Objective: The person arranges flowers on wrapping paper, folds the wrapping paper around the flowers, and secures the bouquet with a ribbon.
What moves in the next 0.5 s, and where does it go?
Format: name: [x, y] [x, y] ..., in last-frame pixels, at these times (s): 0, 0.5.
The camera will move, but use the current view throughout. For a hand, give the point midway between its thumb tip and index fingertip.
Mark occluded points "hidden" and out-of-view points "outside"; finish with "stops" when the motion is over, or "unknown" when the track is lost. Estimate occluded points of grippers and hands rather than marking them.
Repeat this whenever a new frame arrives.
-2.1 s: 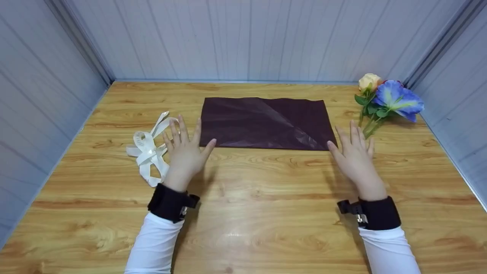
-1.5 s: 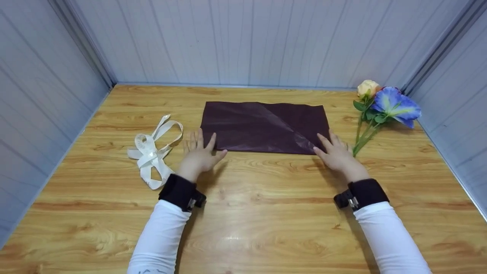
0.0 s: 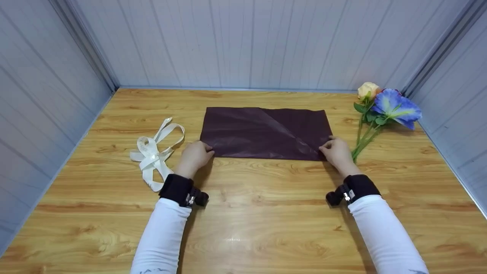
left hand: [211, 149] [203, 141]
right hand: [319, 147] [328, 137]

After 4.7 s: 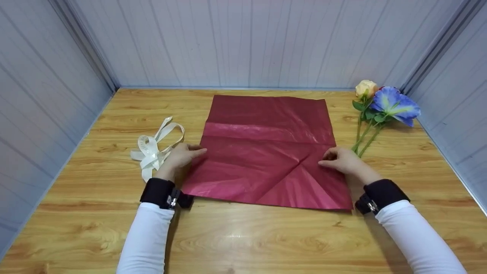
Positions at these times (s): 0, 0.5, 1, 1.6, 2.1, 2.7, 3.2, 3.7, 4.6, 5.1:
left hand: [202, 147] [222, 148] [251, 184] [249, 184] [241, 176] [235, 169] [231, 169] [234, 171] stops
right hand: [319, 161] [314, 156] [311, 157] [309, 157] [305, 160] [299, 168] [292, 169] [285, 165] [285, 161] [316, 136]

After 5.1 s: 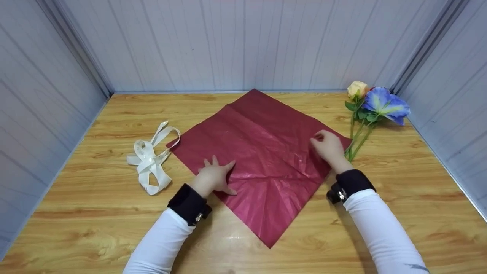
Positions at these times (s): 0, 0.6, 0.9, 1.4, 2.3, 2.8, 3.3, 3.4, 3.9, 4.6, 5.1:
blue artificial flower: [384, 107] [384, 107] [384, 107] [384, 107] [384, 107] [382, 106] [372, 93] [372, 88] [275, 107] [283, 99] [273, 74]
right hand: [311, 136] [340, 141] [345, 141] [345, 151] [350, 144] [345, 148] [347, 145] [347, 142] [325, 128] [304, 145] [291, 133]

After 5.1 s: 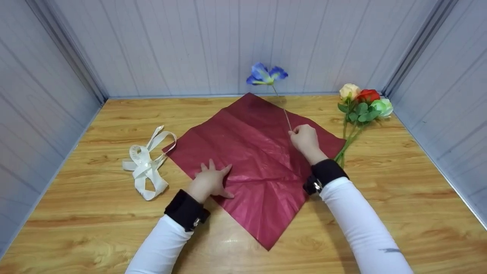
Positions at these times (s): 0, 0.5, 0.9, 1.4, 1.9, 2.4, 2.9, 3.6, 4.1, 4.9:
blue artificial flower: [268, 78] [258, 89] [253, 96] stops
right hand: [287, 135] [266, 139] [264, 144] [264, 147] [282, 140] [309, 138] [331, 141] [334, 153] [336, 157] [341, 150]

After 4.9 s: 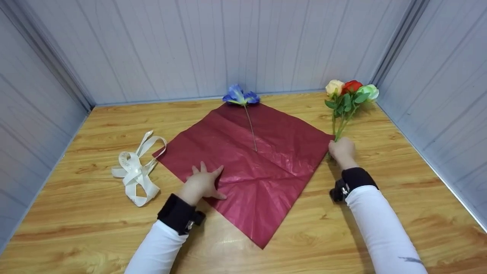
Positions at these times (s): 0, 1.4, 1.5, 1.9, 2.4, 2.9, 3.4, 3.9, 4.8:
pale green rose: [367, 94] [312, 26] [304, 30] [261, 66] [250, 88] [251, 91] stops
right hand: [330, 145] [289, 118] [284, 120] [264, 137] [259, 148] [259, 152] [258, 154] [261, 153] [303, 145]

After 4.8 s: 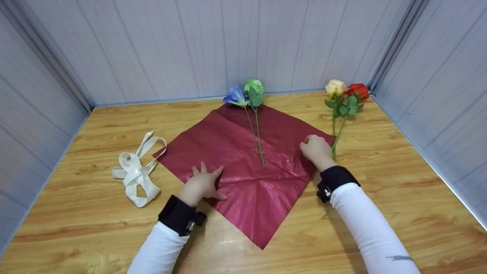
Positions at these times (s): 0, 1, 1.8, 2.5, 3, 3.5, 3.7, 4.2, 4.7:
red rose: [358, 92] [361, 94] [361, 88] [347, 34] [302, 22] [253, 62] [253, 64] [242, 81] [237, 85]
right hand: [303, 145] [325, 152] [327, 146] [317, 128] [286, 124] [262, 142] [261, 145] [261, 156] [261, 160]

